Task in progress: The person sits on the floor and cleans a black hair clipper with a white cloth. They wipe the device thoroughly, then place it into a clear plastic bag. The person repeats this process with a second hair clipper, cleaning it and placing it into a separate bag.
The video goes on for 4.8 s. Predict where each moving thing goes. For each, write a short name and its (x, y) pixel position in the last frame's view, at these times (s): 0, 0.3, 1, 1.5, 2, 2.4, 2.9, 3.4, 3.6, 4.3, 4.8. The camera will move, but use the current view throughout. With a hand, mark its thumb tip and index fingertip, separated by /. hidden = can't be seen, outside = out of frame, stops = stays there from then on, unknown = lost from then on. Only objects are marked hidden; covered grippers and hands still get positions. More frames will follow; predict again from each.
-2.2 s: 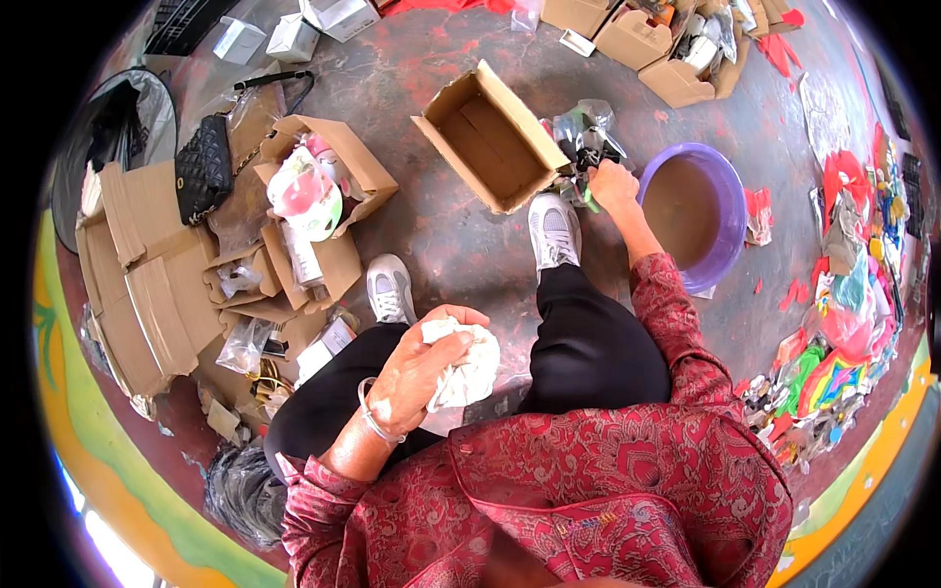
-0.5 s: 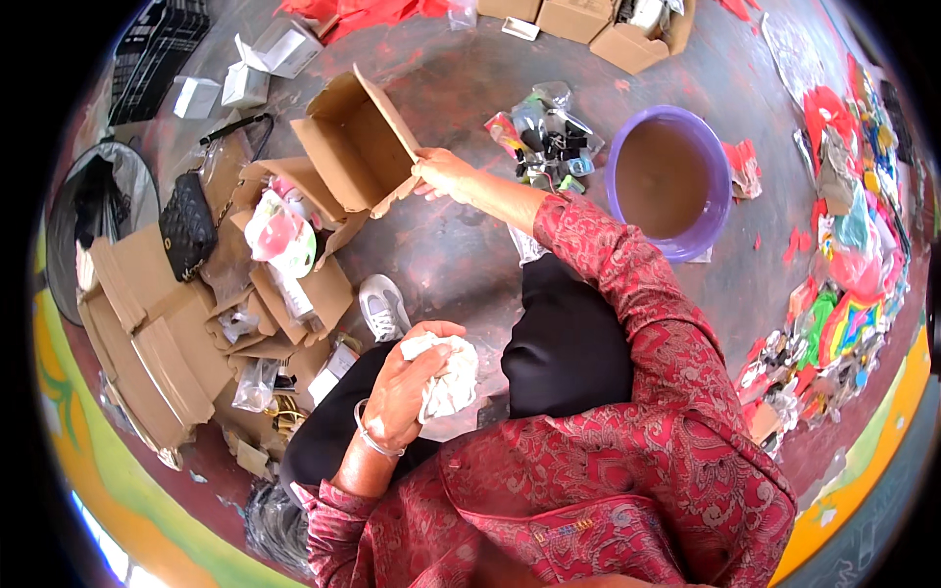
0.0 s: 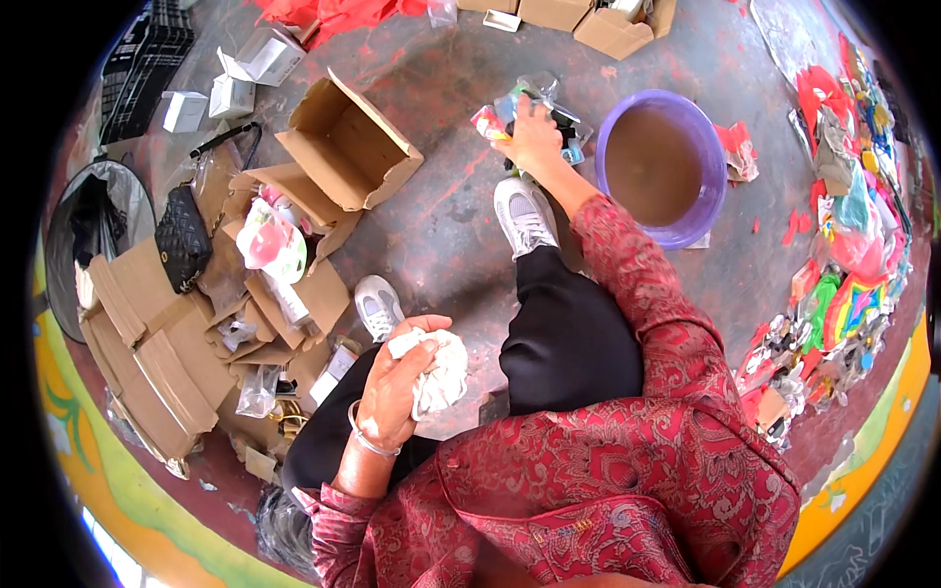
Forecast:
white cloth: (437, 370) (437, 370) (426, 372) (378, 346) (308, 313) (297, 357) (249, 415) (383, 383) (430, 307) (440, 250) (238, 403)
black brush in clear plastic sleeve: hidden (516, 114) (543, 107) (388, 245) (243, 303) (239, 342) (249, 373) (294, 422) (283, 436) (321, 448) (362, 363)
left hand: (430, 342)/(444, 321) (429, 340)/(443, 321) (413, 340)/(428, 320) (263, 309)/(382, 248) (214, 292)/(250, 265) (201, 326)/(233, 328) (236, 385)/(254, 340) (322, 445)/(271, 370) (317, 471)/(262, 379) (330, 489)/(309, 387) (246, 333)/(265, 292)
right hand: (502, 137)/(530, 108) (526, 104)/(525, 106) (565, 93)/(556, 89) (371, 177)/(357, 156) (306, 370)/(278, 244) (327, 372)/(292, 341) (318, 437)/(225, 405) (365, 359)/(307, 350) (504, 301)/(363, 182) (403, 168)/(382, 135) (302, 412)/(261, 404)

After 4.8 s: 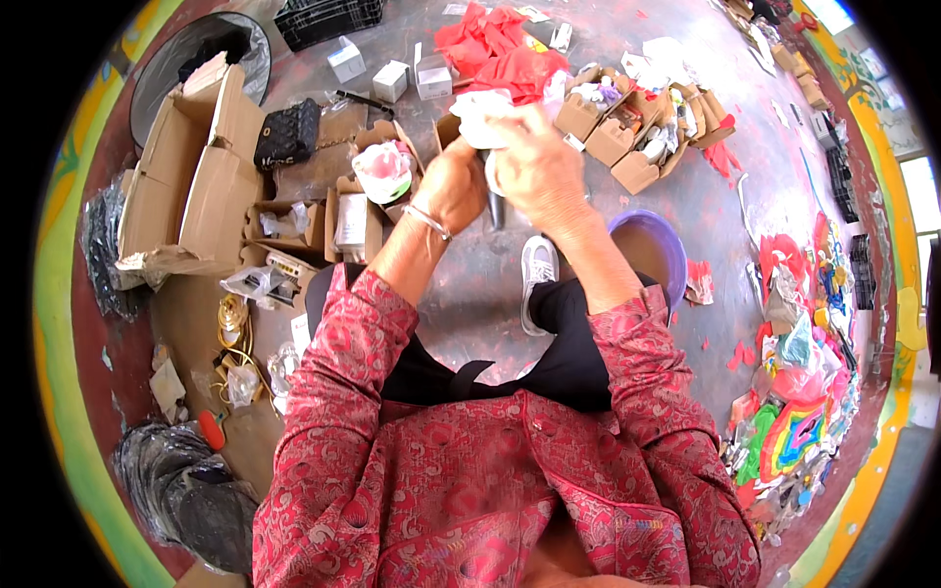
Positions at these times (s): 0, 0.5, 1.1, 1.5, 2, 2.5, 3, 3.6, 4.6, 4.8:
white cloth: (485, 121) (558, 154) (518, 185) (535, 161) (538, 202) (491, 117) (525, 190) (576, 111) (604, 150) (555, 197)
black brush in clear plastic sleeve: (494, 191) (437, 120) (464, 124) (458, 136) (437, 128) (449, 107) (445, 124) (509, 188) (435, 138) (445, 129)
left hand: (468, 127)/(496, 123) (391, 101)/(427, 82) (433, 102)/(467, 92) (430, 107)/(456, 99) (411, 103)/(436, 91) (412, 98)/(453, 101) (417, 101)/(461, 93) (493, 149)/(525, 148) (401, 111)/(440, 98) (410, 107)/(441, 92)
right hand: (506, 147)/(497, 128) (560, 130)/(552, 137) (502, 148)/(500, 156) (534, 128)/(531, 134) (524, 161)/(528, 158) (496, 158)/(497, 128) (523, 153)/(517, 151) (581, 87)/(589, 72) (601, 132)/(593, 131) (531, 147)/(526, 159)

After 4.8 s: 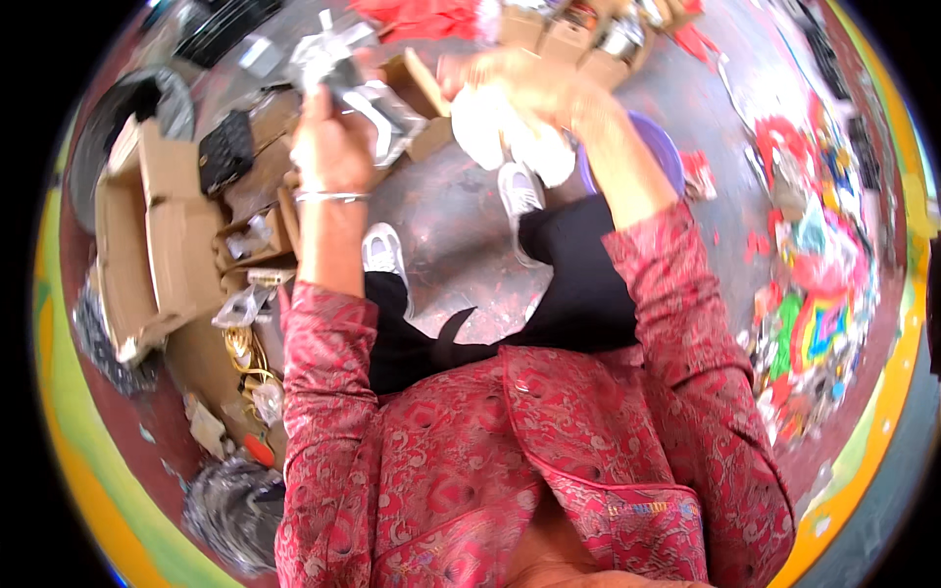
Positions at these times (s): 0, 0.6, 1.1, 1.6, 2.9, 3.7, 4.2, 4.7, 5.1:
white cloth: (503, 132) (477, 177) (650, 78) (573, 160) (581, 96) (382, 108) (455, 59) (483, 154) (490, 115)
black brush in clear plastic sleeve: (357, 96) (378, 77) (333, 92) (371, 115) (391, 92) (339, 98) (331, 107) (257, 134) (279, 108)
black brush in clear plastic sleeve: hidden hidden hidden hidden (510, 64) (401, 158) (412, 131) (334, 92) (374, 44)
left hand: (308, 89)/(339, 59) (407, 86)/(419, 70) (353, 98)/(346, 74) (384, 131)/(383, 109) (401, 100)/(414, 93) (376, 113)/(366, 96) (371, 114)/(366, 98) (286, 106)/(287, 106) (293, 98)/(303, 89)
right hand: (455, 84)/(457, 97) (438, 114)/(445, 137) (658, 26)/(634, 22) (570, 128)/(567, 131) (519, 56)/(522, 62) (358, 78)/(356, 62) (433, 2)/outside (422, 81)/(423, 106) (458, 46)/(449, 51)

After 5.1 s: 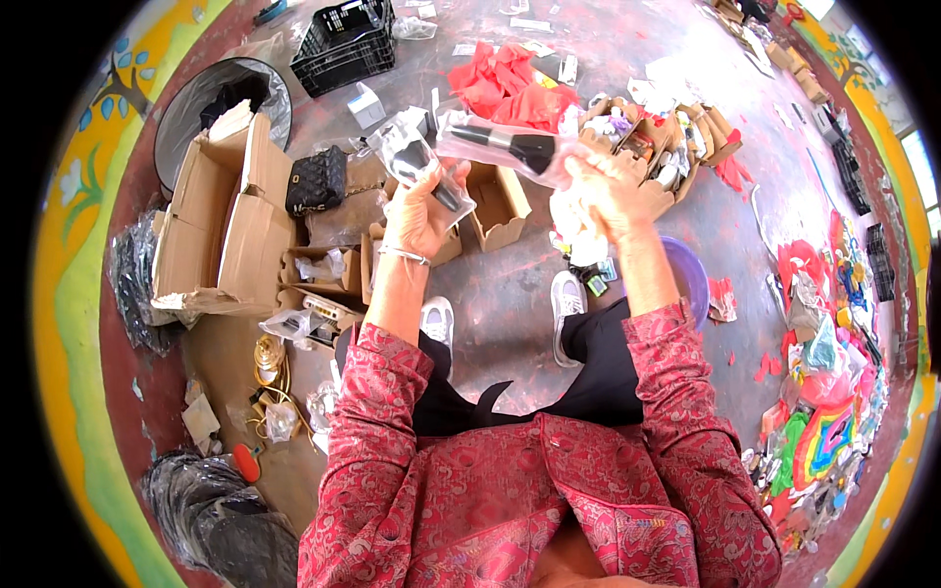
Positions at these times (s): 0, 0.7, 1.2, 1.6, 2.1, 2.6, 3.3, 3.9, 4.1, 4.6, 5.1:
white cloth: (578, 223) (604, 203) (616, 166) (572, 230) (579, 221) (582, 223) (536, 231) (501, 200) (505, 221) (516, 329) (578, 220)
black brush in clear plastic sleeve: (419, 166) (511, 215) (509, 214) (497, 202) (530, 201) (519, 189) (522, 279) (483, 215) (478, 203) (451, 187) (508, 204)
black brush in clear plastic sleeve: (507, 146) (530, 228) (530, 230) (518, 216) (546, 208) (545, 212) (547, 282) (499, 230) (491, 217) (471, 187) (524, 206)
left hand: (434, 163)/(440, 159) (529, 246)/(539, 223) (524, 255)/(532, 226) (525, 241)/(528, 221) (554, 254)/(518, 180) (554, 251)/(521, 176) (540, 262)/(562, 234) (486, 205)/(506, 193) (467, 203)/(490, 189) (430, 176)/(473, 165) (500, 200)/(530, 198)
right hand: (566, 166)/(558, 168) (591, 149)/(597, 162) (619, 137)/(620, 129) (555, 169)/(558, 172) (577, 164)/(574, 174) (578, 165)/(573, 174) (520, 188)/(536, 186) (494, 196)/(501, 189) (498, 202)/(504, 197) (480, 309)/(482, 299) (551, 159)/(543, 173)

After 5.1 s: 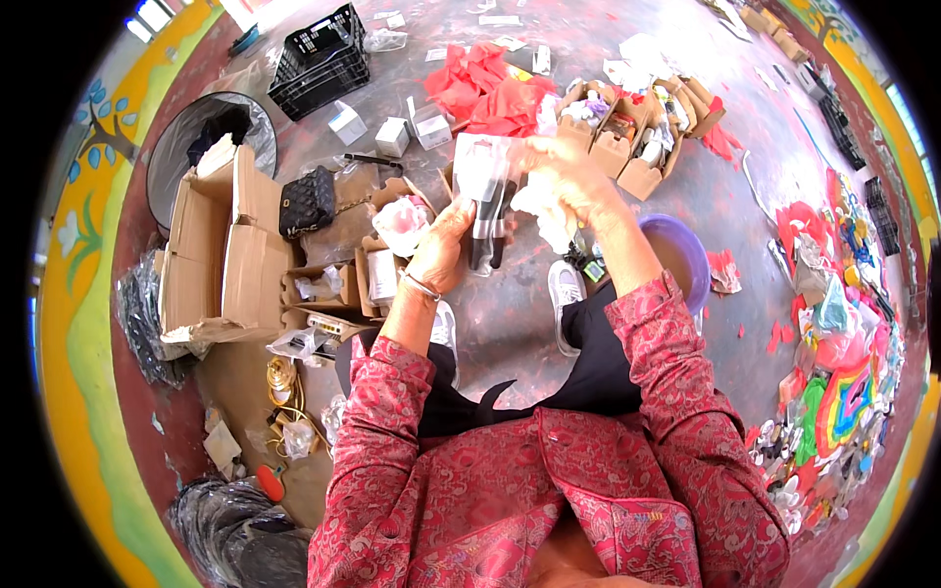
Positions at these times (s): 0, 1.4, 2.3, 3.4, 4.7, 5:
white cloth: (550, 209) (582, 208) (558, 170) (487, 216) (502, 232) (505, 235)
black brush in clear plastic sleeve: (479, 203) (478, 198) (517, 142) hidden hidden hidden
black brush in clear plastic sleeve: (496, 203) (502, 197) (526, 135) hidden hidden hidden
left hand: (470, 200)/(501, 194) (503, 222)/(506, 215) (551, 346)/(550, 320) (509, 353)/(510, 321) (500, 341)/(503, 321) (500, 346)/(503, 326)
right hand: (512, 152)/(510, 167) (545, 158)/(545, 173) (524, 136)/(543, 146) (477, 202)/(478, 204) (490, 219)/(490, 217) (493, 225)/(493, 222)

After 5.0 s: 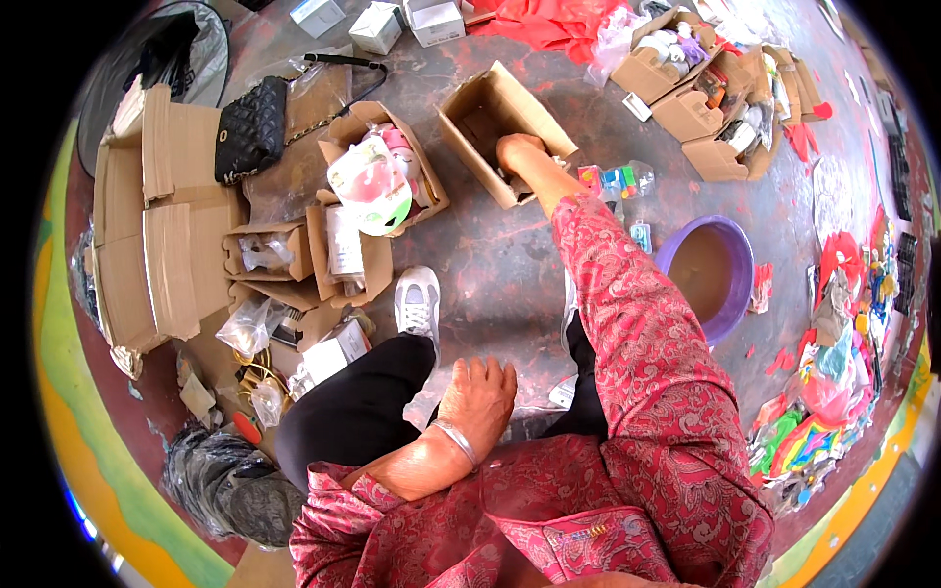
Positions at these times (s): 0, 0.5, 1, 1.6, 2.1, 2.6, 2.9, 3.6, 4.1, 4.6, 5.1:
white cloth: (520, 185) (544, 169) (544, 170) (513, 164) (528, 153) (514, 186) (529, 184) (576, 179) (623, 176) (504, 239) (629, 232)
open brown cardboard box: (503, 132) (503, 132) (503, 132) (503, 132) (503, 132) (503, 132) (503, 132) (503, 132) (503, 132) (471, 158) (470, 165)
black brush in clear plastic sleeve: hidden hidden hidden hidden (483, 125) (482, 145) (481, 156) (501, 169) (521, 184) stops
black brush in clear plastic sleeve: hidden hidden hidden hidden (489, 130) (489, 143) (488, 150) (509, 162) (530, 175) stops
right hand: (506, 169)/(506, 162) (502, 160)/(506, 150) (498, 165)/(499, 159) (498, 148)/(493, 152) (508, 128)/(498, 131) (506, 173)/(507, 173) (505, 184)/(501, 180) (502, 175)/(500, 169) (566, 134)/(599, 160) (507, 198)/(505, 211) (618, 202)/(615, 199)

